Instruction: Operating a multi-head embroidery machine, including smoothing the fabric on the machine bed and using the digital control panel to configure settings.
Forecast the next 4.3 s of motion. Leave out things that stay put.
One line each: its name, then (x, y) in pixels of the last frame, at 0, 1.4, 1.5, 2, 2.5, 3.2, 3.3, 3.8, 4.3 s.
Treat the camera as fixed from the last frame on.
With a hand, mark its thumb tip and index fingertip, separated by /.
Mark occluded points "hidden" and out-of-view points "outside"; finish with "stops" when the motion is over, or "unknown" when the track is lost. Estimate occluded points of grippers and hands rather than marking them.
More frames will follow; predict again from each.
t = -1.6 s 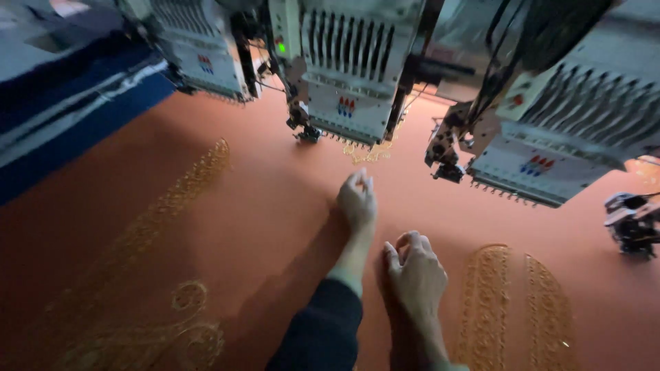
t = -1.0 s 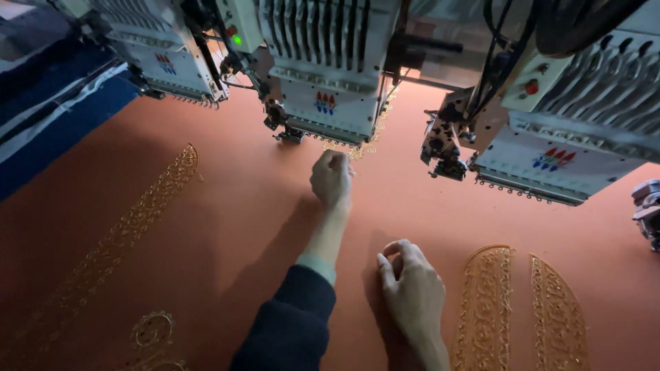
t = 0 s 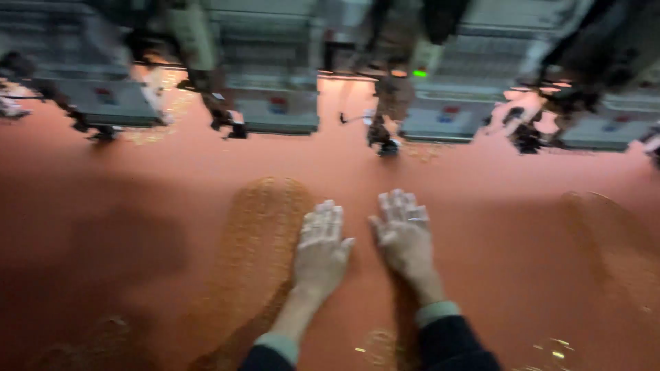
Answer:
thin gold embroidery thread: hidden (389, 131) (384, 141) (393, 146) hidden hidden hidden hidden hidden
left hand: (351, 240)/(337, 210) (391, 146)/(392, 146) (377, 161)/(378, 157) (410, 210)/(411, 211) (388, 130)/(386, 132) (347, 163)/(346, 153) (355, 193)/(357, 184) (419, 183)/(420, 187) (422, 151)/(433, 151)
right hand: (371, 218)/(384, 196) (412, 182)/(412, 171) (422, 181)/(415, 174) (401, 182)/(394, 172) (397, 194)/(382, 201) (372, 198)/(363, 196) (380, 204)/(372, 200) (453, 224)/(455, 214) (438, 217)/(426, 214)

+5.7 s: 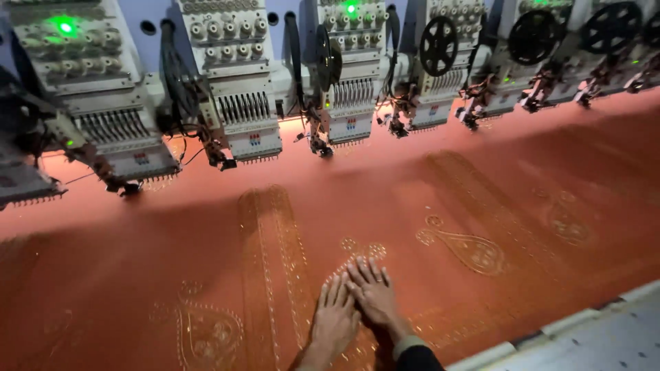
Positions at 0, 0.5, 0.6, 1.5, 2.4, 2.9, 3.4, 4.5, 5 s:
left hand: (359, 311)/(353, 283) (351, 292)/(333, 272) (360, 294)/(337, 277) (444, 275)/(412, 260) (460, 235)/(439, 221) (447, 139)/(446, 135) (432, 140)/(437, 142) (466, 133)/(468, 129) (458, 120)/(463, 115)
right hand: (349, 284)/(348, 265) (446, 302)/(436, 295) (470, 296)/(467, 282) (478, 264)/(464, 244) (487, 195)/(483, 178) (484, 181)/(484, 160) (490, 180)/(484, 157) (504, 175)/(499, 180) (516, 167)/(507, 172)

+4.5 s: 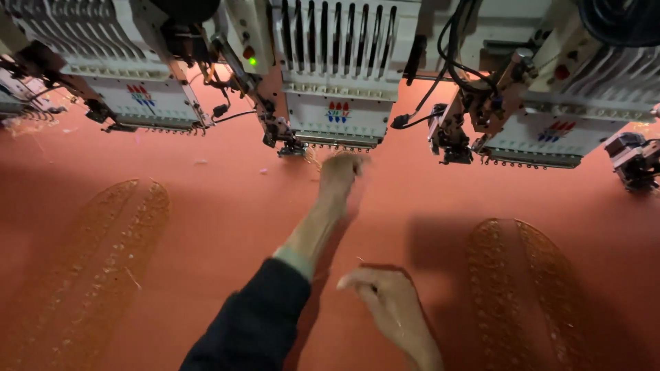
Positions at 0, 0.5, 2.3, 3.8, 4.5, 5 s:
left hand: (361, 175)/(371, 170) (371, 145)/(385, 141) (453, 156)/(459, 164) (468, 146)/(484, 142) outside outside
right hand: (361, 284)/(344, 290) (390, 281)/(370, 281) (463, 277)/(461, 258) (473, 273)/(452, 258) (312, 353)/(331, 318) outside

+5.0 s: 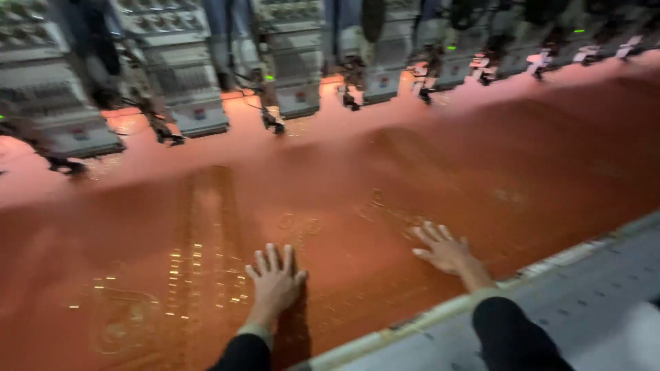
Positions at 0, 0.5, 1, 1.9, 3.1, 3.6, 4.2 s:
left hand: (308, 271)/(292, 247) (403, 266)/(389, 246) (394, 277)/(377, 252) (388, 255)/(361, 248) (422, 121)/(425, 121) (457, 137)/(460, 143) (442, 105)/(444, 104)
right hand: (414, 252)/(416, 229) (411, 257)/(404, 241) (505, 222)/(497, 204) (465, 164)/(460, 150) (464, 148)/(462, 135) (480, 132)/(469, 132) (473, 143)/(464, 146)

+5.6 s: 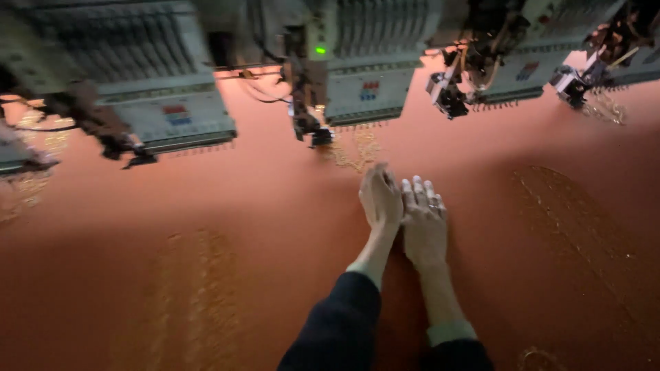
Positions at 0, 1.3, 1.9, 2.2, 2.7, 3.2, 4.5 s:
left hand: (387, 174)/(386, 164) (393, 161)/(393, 165) (343, 347)/(337, 308) outside outside outside (381, 205)/(364, 190)
right hand: (401, 212)/(403, 185) (393, 208)/(396, 187) (344, 343)/(345, 305) outside outside outside (394, 214)/(400, 188)

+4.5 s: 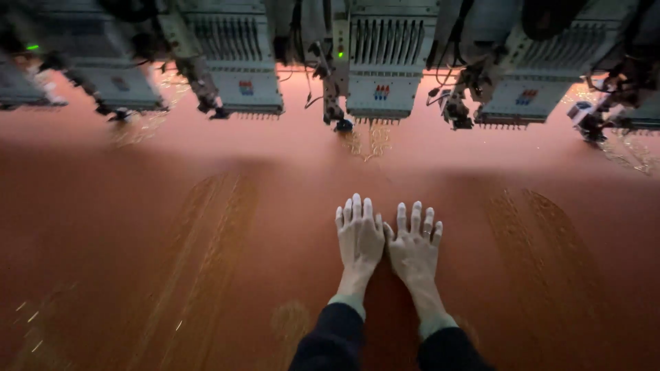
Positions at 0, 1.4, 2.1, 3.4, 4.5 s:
left hand: (380, 218)/(370, 201) (365, 139)/(371, 143) (372, 136)/(379, 141) (424, 181)/(431, 166) (443, 136)/(445, 140)
right hand: (387, 228)/(404, 209) (383, 185)/(390, 172) (371, 195)/(357, 196) (441, 196)/(437, 189) (463, 168)/(461, 160)

